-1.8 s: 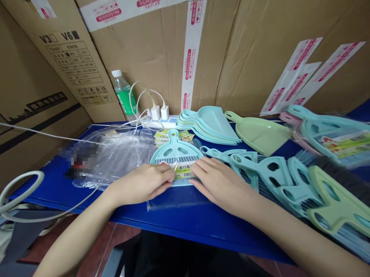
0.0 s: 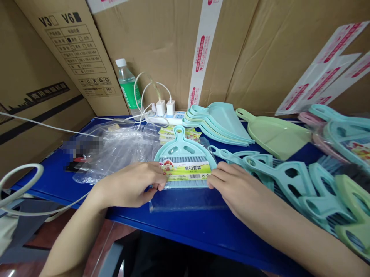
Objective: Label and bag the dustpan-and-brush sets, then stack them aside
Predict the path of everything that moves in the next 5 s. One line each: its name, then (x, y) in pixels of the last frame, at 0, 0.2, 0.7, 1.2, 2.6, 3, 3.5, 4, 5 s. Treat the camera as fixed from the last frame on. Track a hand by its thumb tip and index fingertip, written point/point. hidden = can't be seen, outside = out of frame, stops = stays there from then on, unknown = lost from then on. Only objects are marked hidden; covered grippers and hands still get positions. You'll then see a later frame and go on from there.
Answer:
left hand: (153, 187)/(158, 199) (158, 186)/(161, 197) (148, 192)/(163, 197) (157, 192)/(156, 199) (154, 167)/(155, 170) (152, 166)/(158, 167) (152, 170)/(161, 167) (173, 193)/(180, 176) (168, 182)/(175, 173)
right hand: (217, 184)/(213, 193) (225, 187)/(214, 190) (231, 187)/(212, 186) (222, 180)/(215, 190) (209, 171)/(206, 176) (212, 172)/(201, 173) (200, 185)/(183, 173) (206, 181)/(191, 176) (208, 179)/(192, 176)

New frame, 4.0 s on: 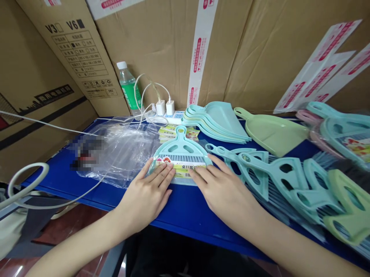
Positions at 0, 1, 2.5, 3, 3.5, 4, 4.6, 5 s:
left hand: (171, 187)/(178, 172) (167, 178)/(173, 170) (155, 181)/(163, 170) (184, 193)/(182, 174) (167, 186)/(169, 174) (158, 181)/(158, 171) (156, 189)/(160, 174) (181, 189)/(180, 171)
right hand: (202, 176)/(188, 172) (204, 175)/(189, 172) (211, 174)/(201, 176) (193, 183)/(182, 175) (203, 179)/(195, 182) (208, 178)/(200, 183) (207, 178)/(194, 178) (199, 177)/(182, 169)

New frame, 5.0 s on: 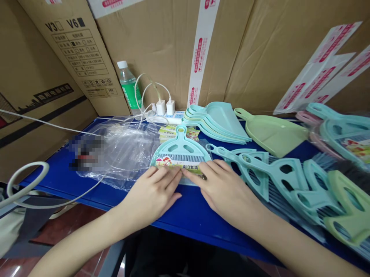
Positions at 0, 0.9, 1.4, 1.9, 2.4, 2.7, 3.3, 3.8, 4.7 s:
left hand: (181, 189)/(181, 171) (159, 184)/(163, 171) (158, 187)/(162, 172) (157, 187)/(158, 175) (156, 186)/(157, 177) (156, 187)/(158, 177) (163, 185)/(164, 176) (174, 167)/(173, 166) (168, 167)/(173, 163)
right hand: (199, 177)/(182, 169) (209, 176)/(201, 176) (215, 176)/(208, 180) (220, 175)/(210, 181) (221, 175)/(211, 182) (210, 176)/(200, 181) (201, 178)/(194, 179) (203, 172)/(200, 175) (202, 175)/(197, 177)

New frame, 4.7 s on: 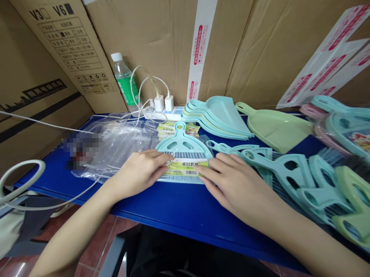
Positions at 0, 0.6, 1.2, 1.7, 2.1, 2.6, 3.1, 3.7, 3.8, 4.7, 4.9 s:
bagged light-blue dustpan-and-brush set: (182, 154) (182, 154) (183, 154) (183, 154) (182, 155) (182, 155) (182, 157) (184, 157) (184, 158) (183, 162) (183, 163)
left hand: (167, 166)/(172, 161) (166, 164)/(172, 157) (171, 172)/(183, 172) (163, 167)/(169, 173) (162, 164)/(161, 172) (155, 161)/(155, 161) (152, 159)/(152, 152) (151, 158)/(153, 152) (152, 159)/(154, 154) (162, 157)/(155, 135) (163, 159)/(156, 136)
right hand: (203, 174)/(198, 176) (202, 175)/(191, 172) (200, 176)/(188, 171) (203, 174)/(198, 176) (207, 172)/(207, 179) (210, 171)/(207, 174) (212, 170)/(206, 165) (211, 163)/(208, 154) (212, 164)/(209, 152) (217, 164)/(214, 156) (214, 165)/(209, 158)

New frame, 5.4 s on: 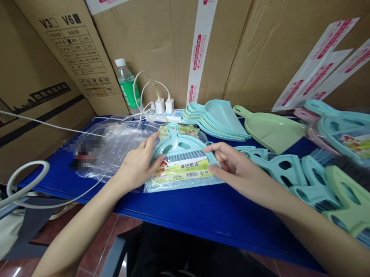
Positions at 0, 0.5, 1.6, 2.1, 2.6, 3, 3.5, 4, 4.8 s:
left hand: (161, 154)/(158, 134) (165, 155)/(163, 135) (166, 166)/(170, 137) (164, 162)/(169, 137) (171, 163)/(171, 136) (169, 168)/(171, 136) (169, 165)/(170, 136) (163, 159)/(168, 135) (167, 162)/(175, 150)
right hand: (208, 164)/(204, 157) (207, 163)/(200, 137) (203, 168)/(197, 142) (205, 165)/(195, 144) (206, 165)/(197, 144) (208, 167)/(195, 144) (207, 164)/(196, 140) (208, 162)/(196, 138) (212, 159)/(205, 133)

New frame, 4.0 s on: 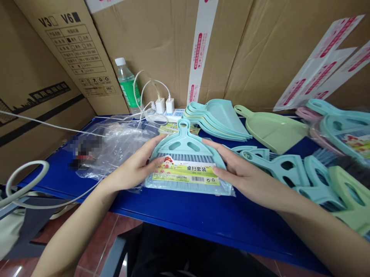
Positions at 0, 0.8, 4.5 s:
left hand: (164, 159)/(168, 135) (167, 162)/(175, 150) (177, 181)/(192, 184)
right hand: (209, 162)/(196, 138) (213, 160)/(206, 133) unknown

